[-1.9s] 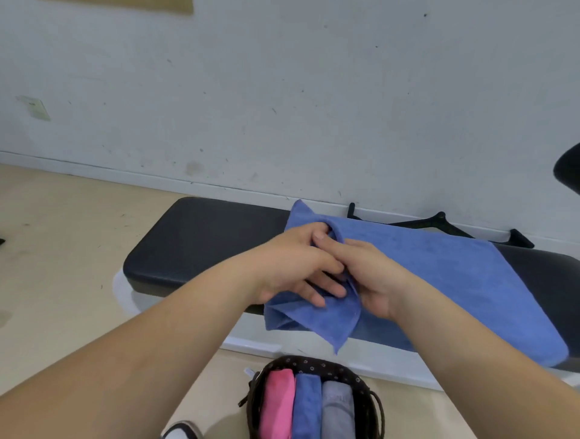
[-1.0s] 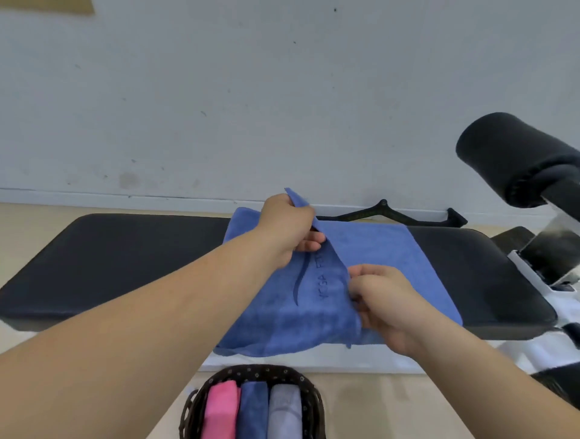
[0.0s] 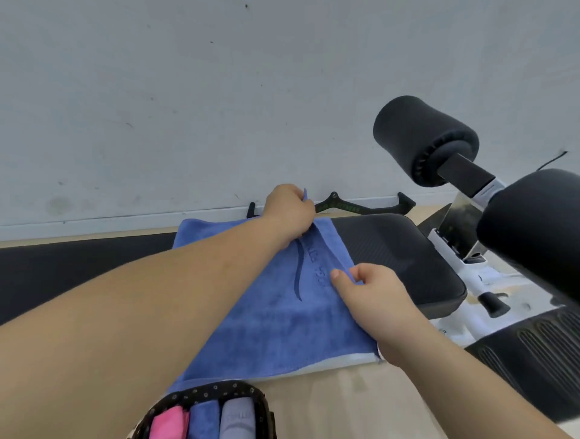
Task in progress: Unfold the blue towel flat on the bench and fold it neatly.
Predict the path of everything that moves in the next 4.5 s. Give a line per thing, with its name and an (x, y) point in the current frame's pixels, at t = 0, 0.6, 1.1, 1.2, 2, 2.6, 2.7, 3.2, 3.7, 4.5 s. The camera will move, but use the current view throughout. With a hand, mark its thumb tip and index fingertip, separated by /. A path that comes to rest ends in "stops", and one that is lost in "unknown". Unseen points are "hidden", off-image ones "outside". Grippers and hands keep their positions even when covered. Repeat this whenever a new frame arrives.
blue towel with YOGA FITNESS logo: (276, 299) (286, 298) (285, 299) (283, 302) (265, 247) (157, 318) (143, 329) (183, 331) (191, 335) (182, 328)
left hand: (305, 204)/(304, 217) (329, 205)/(329, 214) (326, 240)/(354, 241) (329, 243)/(349, 243) (165, 146)/(168, 140) outside outside (43, 302)/(10, 305) (31, 307)/(13, 307) (21, 276)/(4, 294)
right hand: (335, 272)/(348, 296) (357, 286)/(368, 302) (364, 302)/(409, 323) (357, 320)/(405, 332) (351, 193)/(359, 189) (245, 215)/(265, 216) (237, 233)/(255, 233) (282, 226)/(292, 221) (293, 245)/(308, 235) (284, 251)/(287, 252)

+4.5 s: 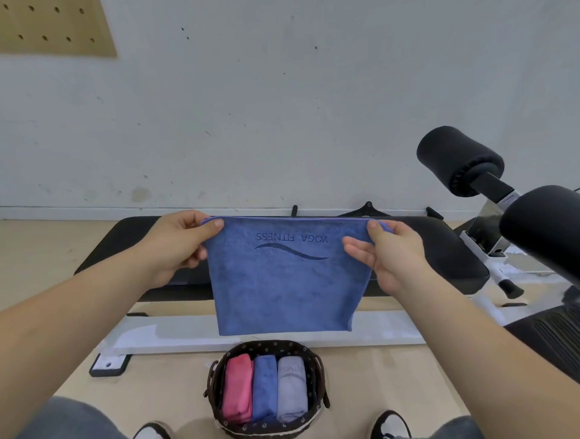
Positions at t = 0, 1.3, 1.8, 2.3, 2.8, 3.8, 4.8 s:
blue towel with YOGA FITNESS logo: (288, 274) (291, 263) (289, 256) (295, 258) (289, 256) (289, 256) (280, 257)
left hand: (220, 222)/(213, 231) (238, 229)/(242, 222) (285, 278)/(285, 274) (296, 274)/(288, 271) (282, 295)/(284, 281) (251, 311)/(267, 277) (236, 316)/(237, 304)
right hand: (370, 224)/(369, 226) (335, 228)/(334, 229) (357, 290)/(376, 292) (374, 268)/(376, 272) (372, 260)/(378, 267) (306, 332)/(301, 273) (284, 330)/(269, 277)

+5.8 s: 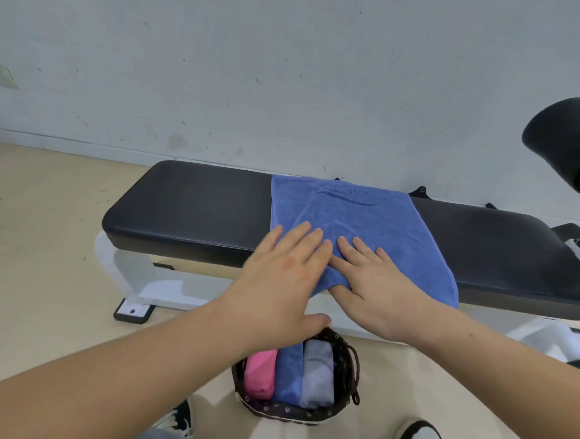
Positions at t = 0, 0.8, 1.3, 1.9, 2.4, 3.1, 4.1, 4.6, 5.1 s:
blue towel with YOGA FITNESS logo: (353, 234) (356, 243) (350, 241) (357, 231) (360, 235) (351, 227) (341, 227) (333, 226) (359, 228)
left hand: (318, 319)/(315, 253) (275, 227)/(278, 233) (272, 216)/(261, 226) (334, 290)/(334, 268) (277, 251)/(287, 259) (270, 183)/(283, 190) (293, 215)/(275, 209) (280, 186)/(279, 194) (351, 181)/(347, 177)
right hand: (336, 279)/(320, 244) (359, 293)/(329, 248) (354, 288)/(324, 247) (346, 269)/(330, 280) (450, 288)/(450, 288) (437, 205)/(430, 217) (337, 226)/(342, 202) (316, 233)/(318, 209) (397, 211)/(397, 230)

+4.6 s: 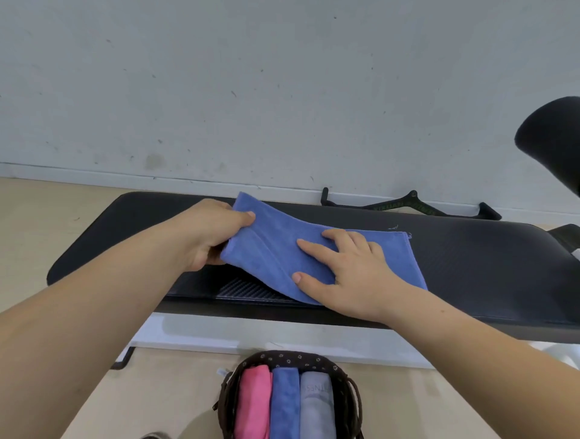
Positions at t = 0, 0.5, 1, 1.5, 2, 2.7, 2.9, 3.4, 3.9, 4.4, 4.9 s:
blue towel with YOGA FITNESS logo: (317, 258) (347, 265) (367, 269) (369, 269) (357, 267) (355, 270) (373, 279) (383, 278) (374, 279) (318, 402) (294, 409)
left hand: (254, 218)/(254, 226) (333, 212)/(326, 209) (391, 247)/(387, 236) (360, 253)/(359, 246) (343, 249)/(317, 242) (348, 240)/(340, 237) (393, 246)/(386, 251) (397, 264)/(383, 268) (387, 257)/(343, 238) (336, 366)/(343, 352) (301, 386)/(302, 369)
right hand: (297, 273)/(300, 240) (388, 238)/(390, 260) (401, 239)/(408, 266) (391, 242)/(402, 254) (363, 267)/(364, 232) (361, 302)/(350, 247) (360, 305)/(360, 270) (413, 267)/(413, 274) (396, 248)/(393, 273) (336, 351)/(327, 379) (293, 429)/(289, 418)

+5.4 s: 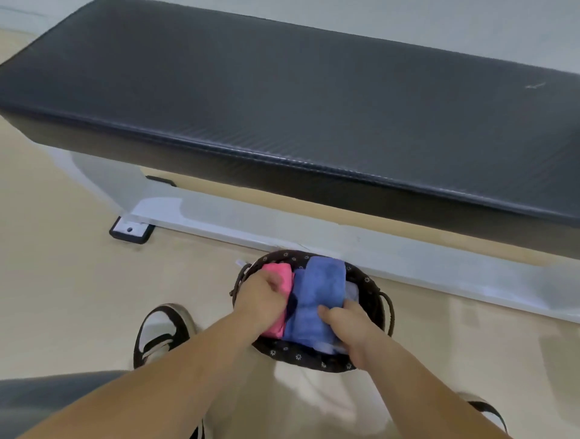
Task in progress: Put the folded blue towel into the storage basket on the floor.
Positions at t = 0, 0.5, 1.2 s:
blue towel with YOGA FITNESS logo: (321, 299) (308, 296) (310, 303)
left hand: (277, 290)/(286, 289) (296, 314)/(306, 289) (300, 323)/(312, 278)
right hand: (318, 309)/(324, 303) (301, 309)/(306, 306) (310, 317)/(323, 316)

